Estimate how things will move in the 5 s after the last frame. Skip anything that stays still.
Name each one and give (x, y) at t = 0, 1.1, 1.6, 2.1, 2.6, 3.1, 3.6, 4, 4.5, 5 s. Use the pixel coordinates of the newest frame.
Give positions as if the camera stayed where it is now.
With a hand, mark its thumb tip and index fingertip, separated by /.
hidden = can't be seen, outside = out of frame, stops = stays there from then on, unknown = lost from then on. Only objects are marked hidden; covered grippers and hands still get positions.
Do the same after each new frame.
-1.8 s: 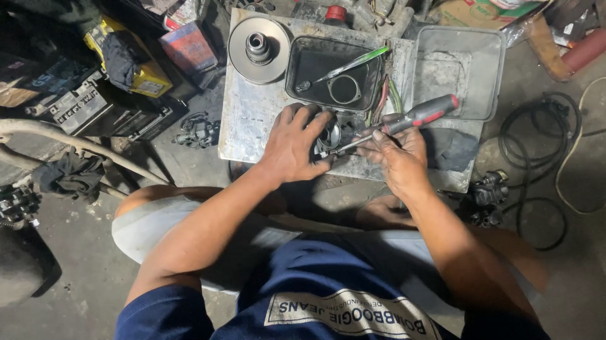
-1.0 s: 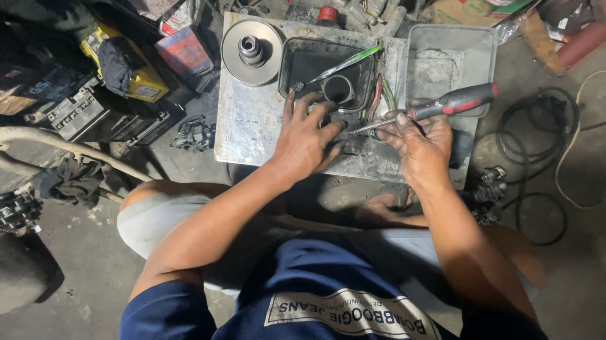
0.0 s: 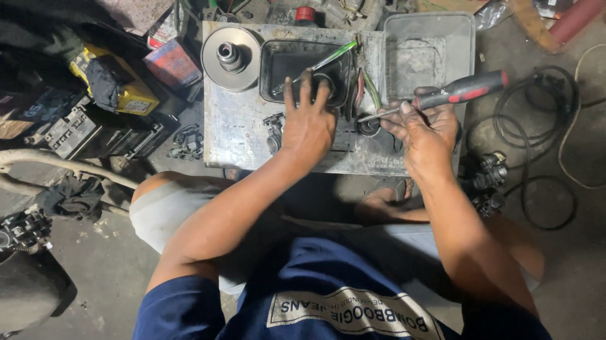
red and black screwdriver: (436, 98) (403, 111) (340, 141) (335, 152) (335, 150) (322, 146) (288, 142) stops
gray metal carburetor: (280, 131) (303, 140) stops
left hand: (327, 129)/(323, 127) (305, 168)/(312, 111) (301, 167)/(299, 113) (299, 167)/(298, 116) (299, 167)/(299, 116) (299, 167)/(298, 114) (300, 166)/(294, 107) (301, 168)/(295, 109) stops
right hand: (405, 103)/(418, 97) (380, 116)/(392, 109) (367, 153)/(368, 136) (383, 162)/(370, 148) (376, 155)/(367, 145) (360, 154)/(364, 139) (314, 166)/(323, 136) (311, 161)/(323, 142) (313, 161)/(325, 144) (314, 162)/(323, 149)

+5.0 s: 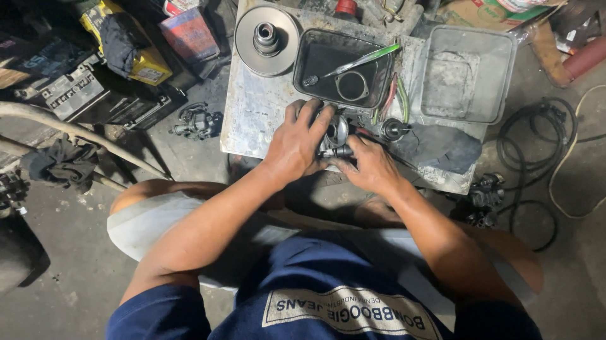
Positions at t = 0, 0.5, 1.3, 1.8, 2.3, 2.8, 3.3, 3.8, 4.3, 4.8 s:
gray metal carburetor: (332, 134) (333, 133) (333, 134) (334, 134) (324, 130) (320, 128) stops
black choke solenoid with cable: (345, 151) (344, 151) (347, 151) (347, 151) (348, 147) (354, 144) (370, 139) (401, 128) (436, 112) (411, 103)
left hand: (322, 166)/(331, 108) (323, 165)/(331, 108) (322, 164)/(330, 109) (324, 164)/(331, 109) (320, 159)/(322, 100) (319, 158)/(321, 97) stops
right hand: (336, 161)/(347, 149) (339, 163)/(346, 146) (334, 159)/(342, 144) (335, 160)/(343, 145) (338, 157)/(344, 139) (341, 158)/(345, 138) (359, 151)/(359, 139) (396, 134)/(392, 125) (416, 119)/(428, 99) (398, 113)/(416, 96)

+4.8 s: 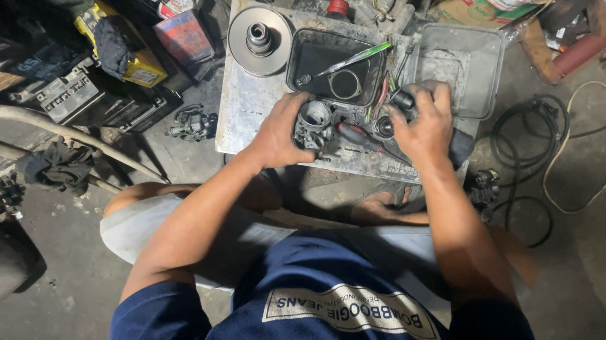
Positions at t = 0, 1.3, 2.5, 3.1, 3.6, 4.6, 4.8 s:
black choke solenoid with cable: (402, 100) (373, 117) (438, 88) (436, 97) (441, 96) stops
left hand: (310, 156)/(310, 97) (309, 156)/(308, 97) (308, 156)/(307, 97) (308, 156)/(307, 97) (309, 156)/(307, 98) (307, 154)/(306, 109) (314, 154)/(306, 113)
right hand: (390, 110)/(407, 93) (362, 126)/(378, 109) (423, 101)/(443, 90) (428, 101)/(438, 89) (396, 106)/(405, 100) (333, 155)/(331, 138) (336, 150)/(333, 136)

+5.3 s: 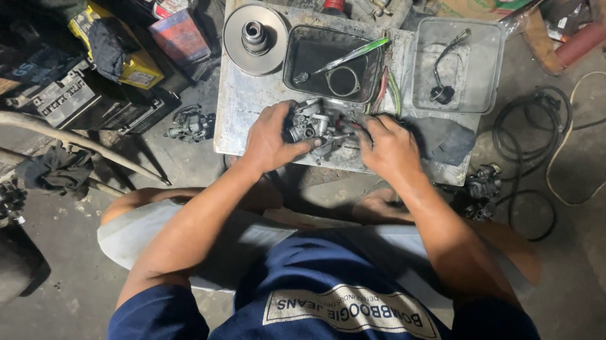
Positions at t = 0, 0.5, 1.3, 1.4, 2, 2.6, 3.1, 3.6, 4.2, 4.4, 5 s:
red and black screwdriver: (360, 127) (363, 131) (373, 129) (380, 123) (368, 124) (389, 108) (366, 111) (360, 116) (350, 108) (352, 108) (347, 108)
left hand: (315, 144)/(294, 106) (314, 146)/(297, 103) (314, 144)/(298, 103) (314, 144)/(299, 105) (313, 144)/(297, 106) (314, 144)/(296, 105) (315, 143)/(298, 104) (314, 144)/(297, 105) (315, 145)/(300, 97) (328, 147)/(309, 95) (328, 141)/(308, 100)
right hand: (361, 134)/(363, 124) (367, 157)/(367, 133) (372, 148)/(382, 128) (375, 139)/(392, 112) (368, 133)/(390, 120) (375, 115)/(395, 107) (360, 122)/(374, 109) (352, 127)/(355, 121) (411, 122)/(392, 89) (411, 96)/(386, 100) (405, 100)/(386, 111)

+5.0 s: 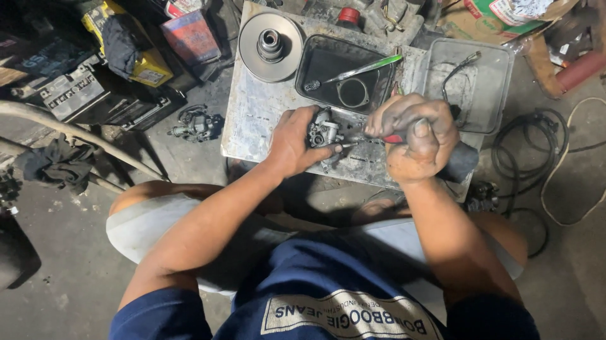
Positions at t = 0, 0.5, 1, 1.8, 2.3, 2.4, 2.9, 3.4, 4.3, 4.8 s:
red and black screwdriver: (381, 135) (389, 124) (392, 121) (392, 110) (387, 105) (388, 105) (387, 108) (389, 110) (389, 109) (384, 107)
left hand: (336, 152)/(319, 110) (332, 150)/(316, 108) (332, 144)/(310, 102) (333, 145)/(310, 103) (335, 148)/(312, 103) (336, 149)/(311, 101) (337, 148)/(312, 99) (337, 148)/(314, 101) (330, 150)/(313, 115) (334, 152)/(318, 112)
right hand: (424, 122)/(402, 130) (408, 113)/(414, 97) (401, 116)/(414, 94) (393, 114)/(415, 85) (386, 105)/(413, 79) (387, 104)/(414, 80) (387, 111)/(405, 73) (399, 111)/(413, 81) (387, 122)/(408, 78) (386, 117)/(411, 73)

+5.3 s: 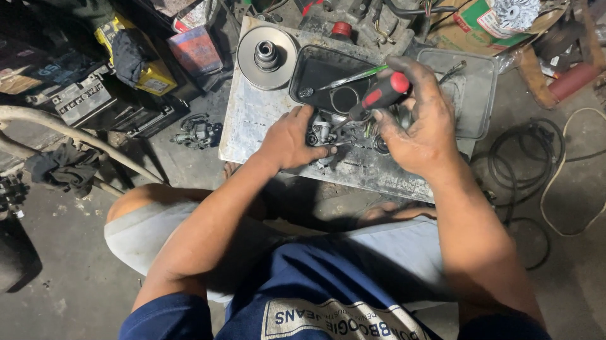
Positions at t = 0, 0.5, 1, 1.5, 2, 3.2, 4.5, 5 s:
right hand: (382, 115)/(392, 64) (379, 121)/(397, 69) (377, 119)/(397, 65) (364, 116)/(387, 75) (383, 121)/(391, 73) (380, 120)/(383, 82) (384, 117)/(394, 75) (386, 112)/(392, 73)

